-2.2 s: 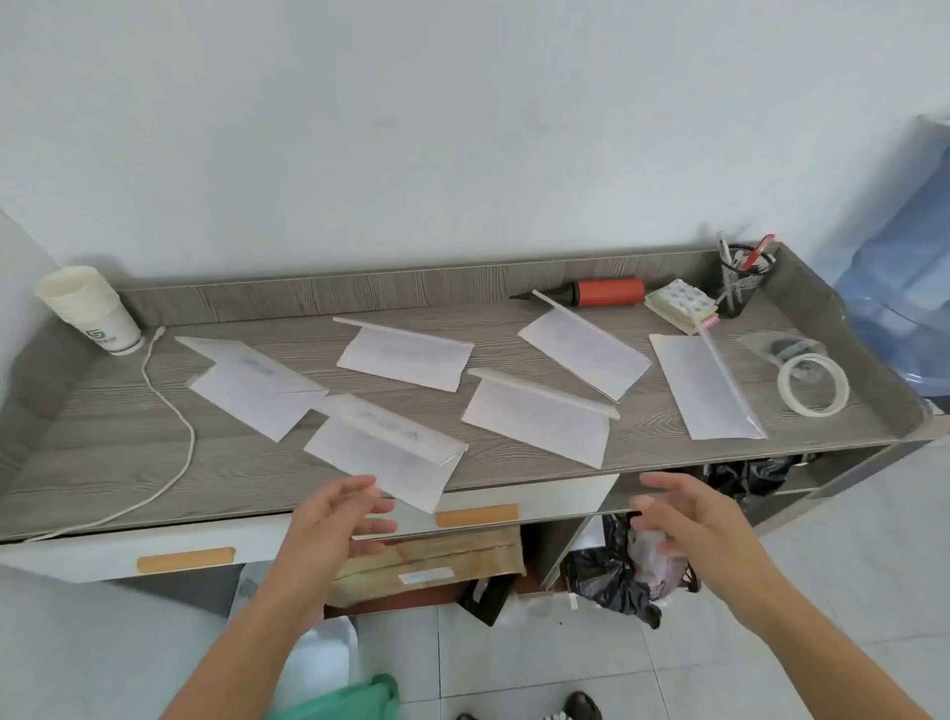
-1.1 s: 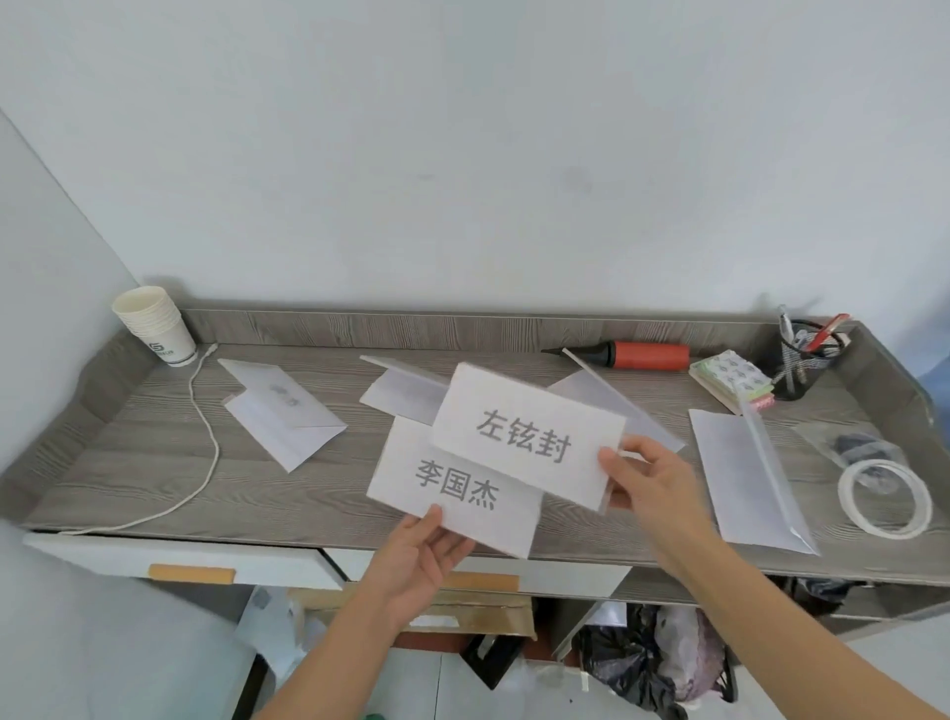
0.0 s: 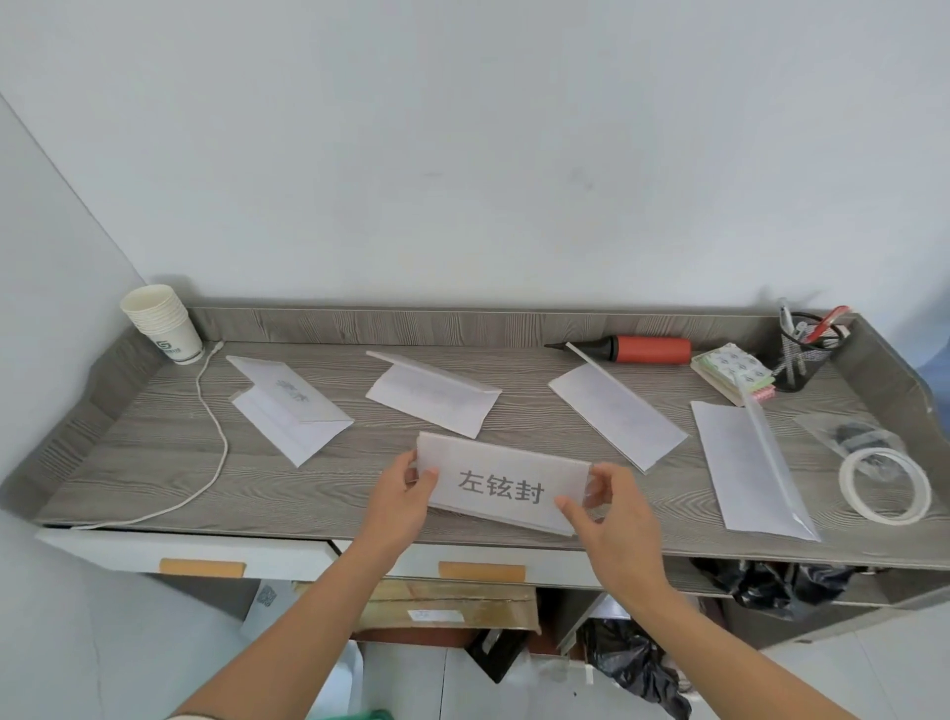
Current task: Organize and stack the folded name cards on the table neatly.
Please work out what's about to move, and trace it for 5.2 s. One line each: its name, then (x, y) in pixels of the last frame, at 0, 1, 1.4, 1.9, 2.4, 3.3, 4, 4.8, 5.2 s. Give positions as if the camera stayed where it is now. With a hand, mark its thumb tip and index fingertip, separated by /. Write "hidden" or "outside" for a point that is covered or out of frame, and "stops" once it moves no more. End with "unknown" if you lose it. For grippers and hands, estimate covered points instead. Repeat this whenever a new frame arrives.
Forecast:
folded name card 左铉封: (500, 485) (535, 472) (534, 472) (530, 479) (530, 479) hidden hidden hidden hidden
folded name card 张春源: (754, 465) (754, 465) (743, 469) (759, 409) (549, 371) (529, 445) (538, 443) (538, 443) hidden
folded name card 左亮平: (617, 410) (617, 410) (617, 410) (617, 410) (617, 410) (617, 410) (637, 318) (556, 364) (539, 449)
left hand: (433, 465)/(434, 449) (503, 452)/(489, 424) (504, 452)/(490, 426) (533, 399)/(522, 368) (471, 332)/(467, 355) (465, 419)/(448, 426) (488, 376)/(484, 343) (472, 345)/(464, 363) (480, 411)/(451, 425)
right hand: (561, 495)/(582, 476) (761, 467)/(794, 480) (730, 462)/(752, 459) (814, 418)/(787, 424) (604, 381)/(583, 384) (606, 449)/(623, 468) (710, 321)/(693, 319) (647, 358)/(621, 380) (599, 456)/(638, 490)

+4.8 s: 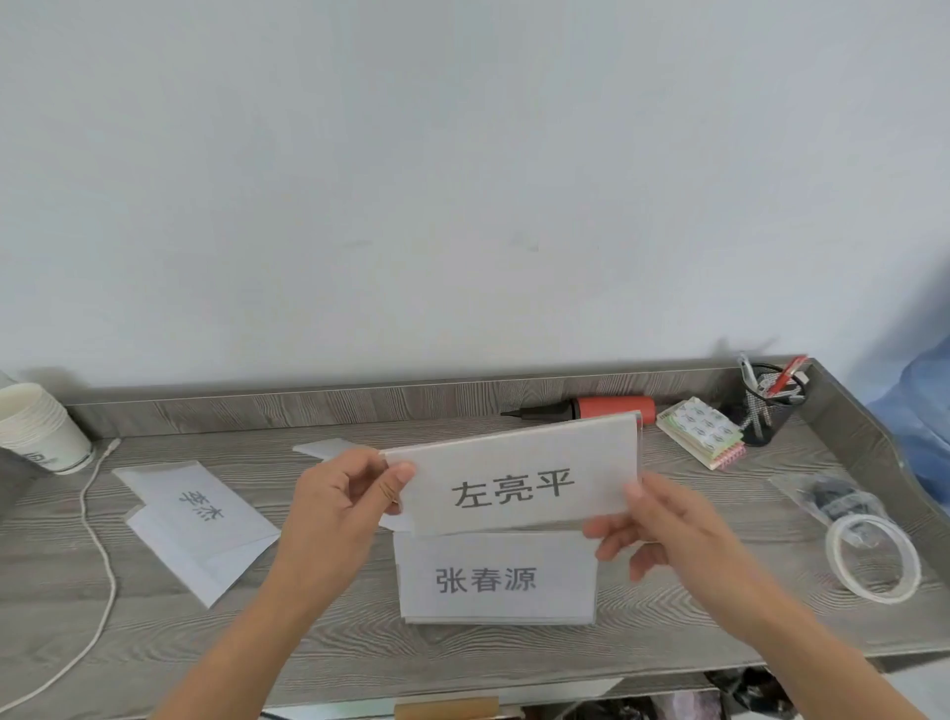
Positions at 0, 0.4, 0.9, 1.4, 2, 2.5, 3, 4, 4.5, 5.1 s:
folded name card 左亮平: (514, 480) (502, 573) (501, 573) (500, 576) (500, 576) (500, 576) hidden hidden hidden hidden
folded name card 余世芬: (330, 453) (330, 453) (330, 453) (330, 453) (382, 452) (489, 480) (514, 564) (499, 577) stops
folded name card 李杰: (197, 527) (197, 527) (197, 527) (197, 527) (197, 527) (197, 527) (197, 527) (200, 517) (397, 464) (523, 537)
left hand: (409, 467)/(400, 494) (427, 534)/(392, 561) (446, 543)/(419, 517) (424, 551)/(417, 517) (418, 555)/(413, 518) (411, 466)/(429, 455) (429, 537)/(398, 554) (203, 525)/(208, 528) (313, 464)/(351, 457) (386, 456)/(426, 463)
right hand: (620, 474)/(590, 493) (573, 582)/(621, 611) (563, 522)/(579, 485) (435, 438)/(457, 475) (451, 426)/(457, 430) (593, 475)/(604, 447) (610, 546)/(617, 514) (489, 544)/(499, 518) (510, 472)/(533, 360) (571, 520)/(569, 480)

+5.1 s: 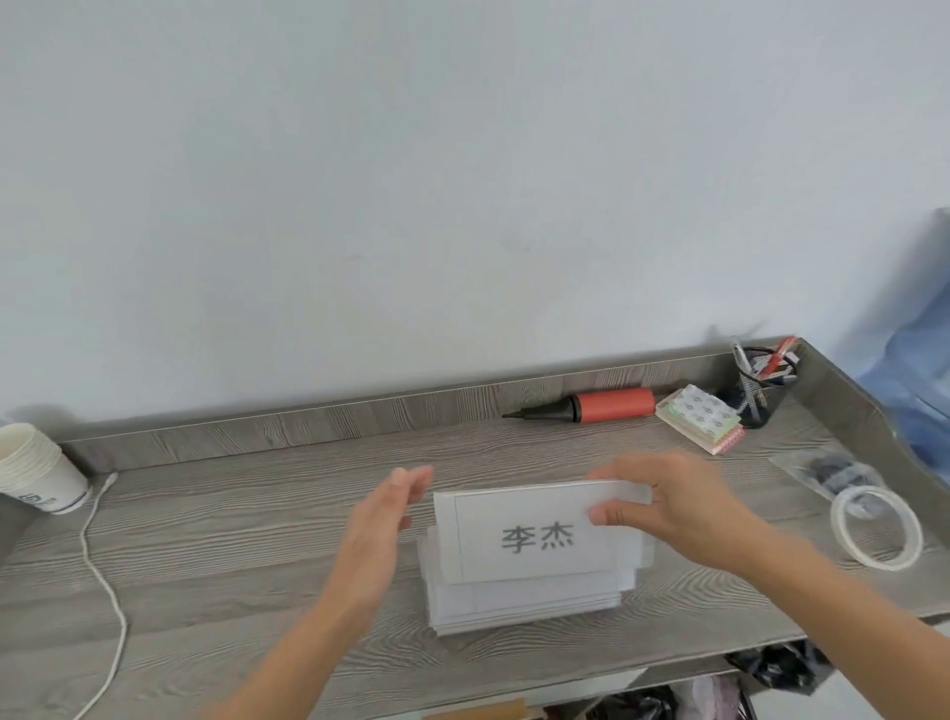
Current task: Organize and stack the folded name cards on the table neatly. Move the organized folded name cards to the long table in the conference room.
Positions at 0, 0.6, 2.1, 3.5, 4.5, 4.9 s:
folded name card 李杰: (540, 534) (529, 551) outside hidden hidden hidden
left hand: (399, 466)/(438, 469) (441, 507)/(460, 513) outside unknown
right hand: (589, 513)/(581, 475) (589, 520)/(587, 499) unknown

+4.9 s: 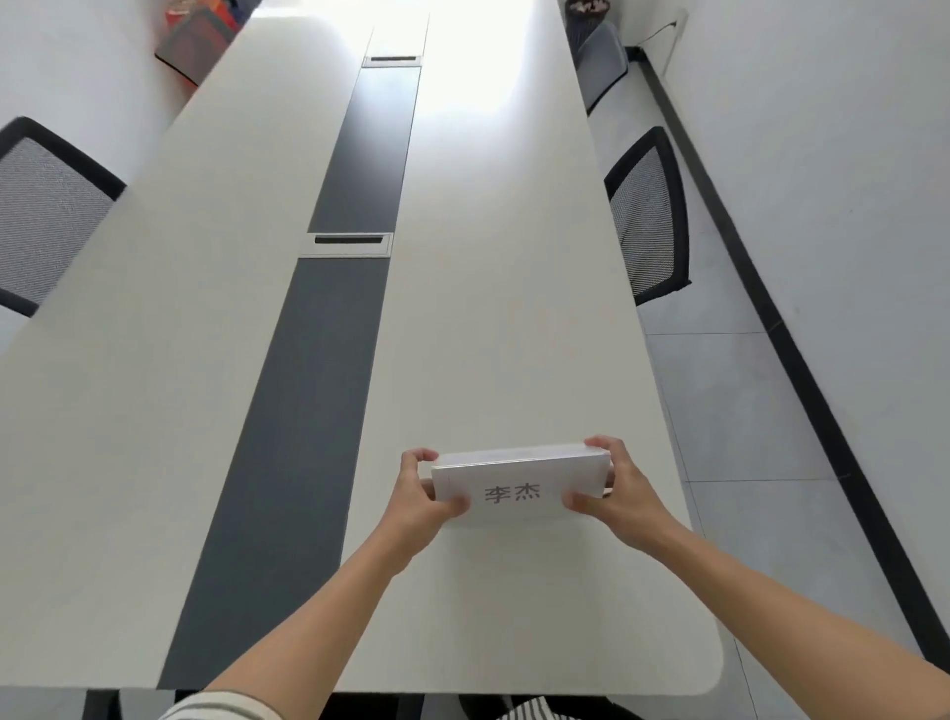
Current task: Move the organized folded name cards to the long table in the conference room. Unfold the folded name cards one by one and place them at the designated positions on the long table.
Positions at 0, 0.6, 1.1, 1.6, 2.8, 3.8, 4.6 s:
folded name card 左亮平: hidden hidden hidden (526, 488) (526, 488) (526, 488) (574, 431)
folded name card 余世芬: hidden hidden (531, 480) (404, 386) (308, 356) (307, 346) (307, 346)
folded name card 李杰: (518, 484) (518, 484) (607, 390) (503, 277) (472, 412) (463, 402) (445, 408)
left hand: (466, 504)/(440, 462) (463, 513)/(446, 445) (486, 494)/(489, 451) (365, 411)/(374, 387) (302, 355)/(307, 321) (423, 383)/(416, 349) (403, 382)/(407, 386)
right hand: (564, 504)/(583, 447) (559, 482)/(551, 441) (658, 426)/(652, 409) (563, 320)/(551, 310) (509, 414)/(507, 393) (515, 431)/(536, 400) (590, 465)/(600, 448)

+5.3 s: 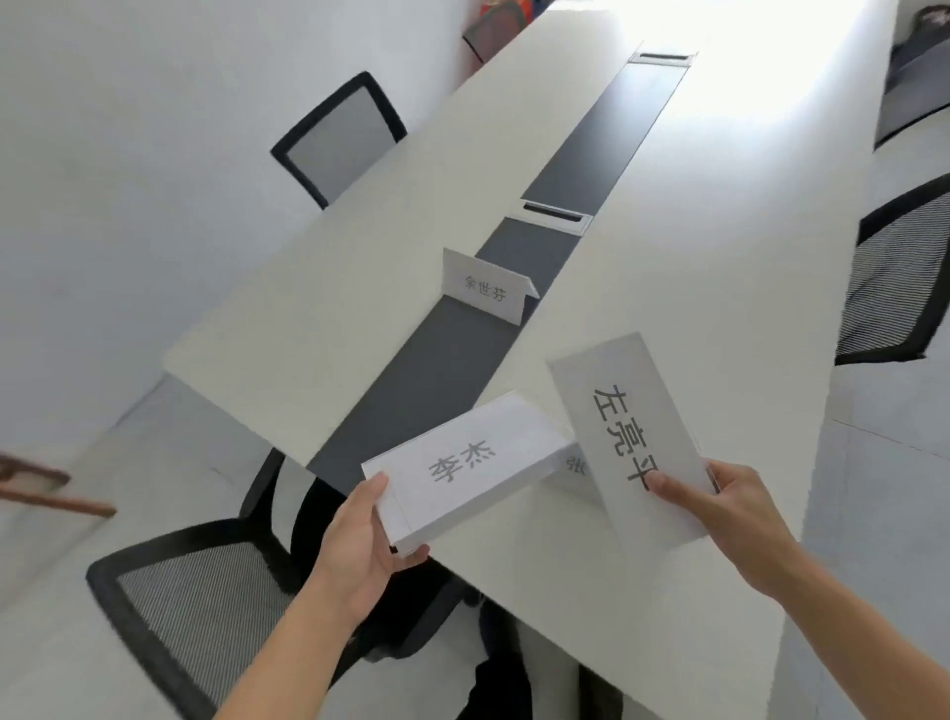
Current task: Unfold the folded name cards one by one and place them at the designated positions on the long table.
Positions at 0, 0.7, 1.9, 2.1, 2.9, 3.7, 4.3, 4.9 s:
folded name card 左亮平: (626, 441) outside outside outside outside (83, 127) (221, 58) (339, 74)
folded name card 李杰: (465, 466) outside outside outside outside (95, 128) (229, 63) (354, 41)
left hand: (389, 476)/(414, 474) outside outside outside outside (84, 122)/(96, 131) (221, 56)/(225, 63) (354, 23)/(359, 33)
right hand: (646, 481)/(643, 477) outside outside outside outside (89, 145)/(109, 156) (228, 85)/(240, 91) (336, 92)/(343, 99)

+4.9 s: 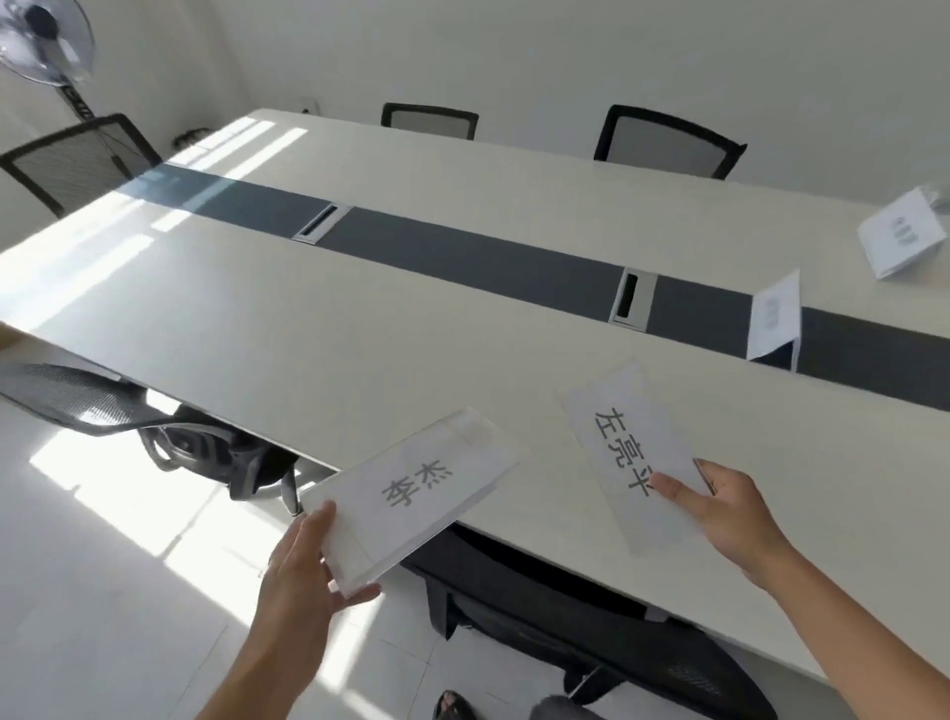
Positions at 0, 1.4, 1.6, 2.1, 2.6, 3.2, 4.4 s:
folded name card 左亮平: (632, 456) (620, 320) (617, 319) (593, 296) hidden hidden hidden
folded name card 李杰: (417, 491) (466, 403) (455, 400) (391, 406) outside outside outside
left hand: (330, 505)/(351, 499) (410, 390)/(418, 398) (399, 391)/(410, 396) (318, 406)/(337, 407) outside outside outside
right hand: (654, 478)/(650, 470) (626, 351)/(634, 308) (624, 350)/(630, 307) (473, 322)/(473, 327) (40, 503)/(62, 518) outside outside

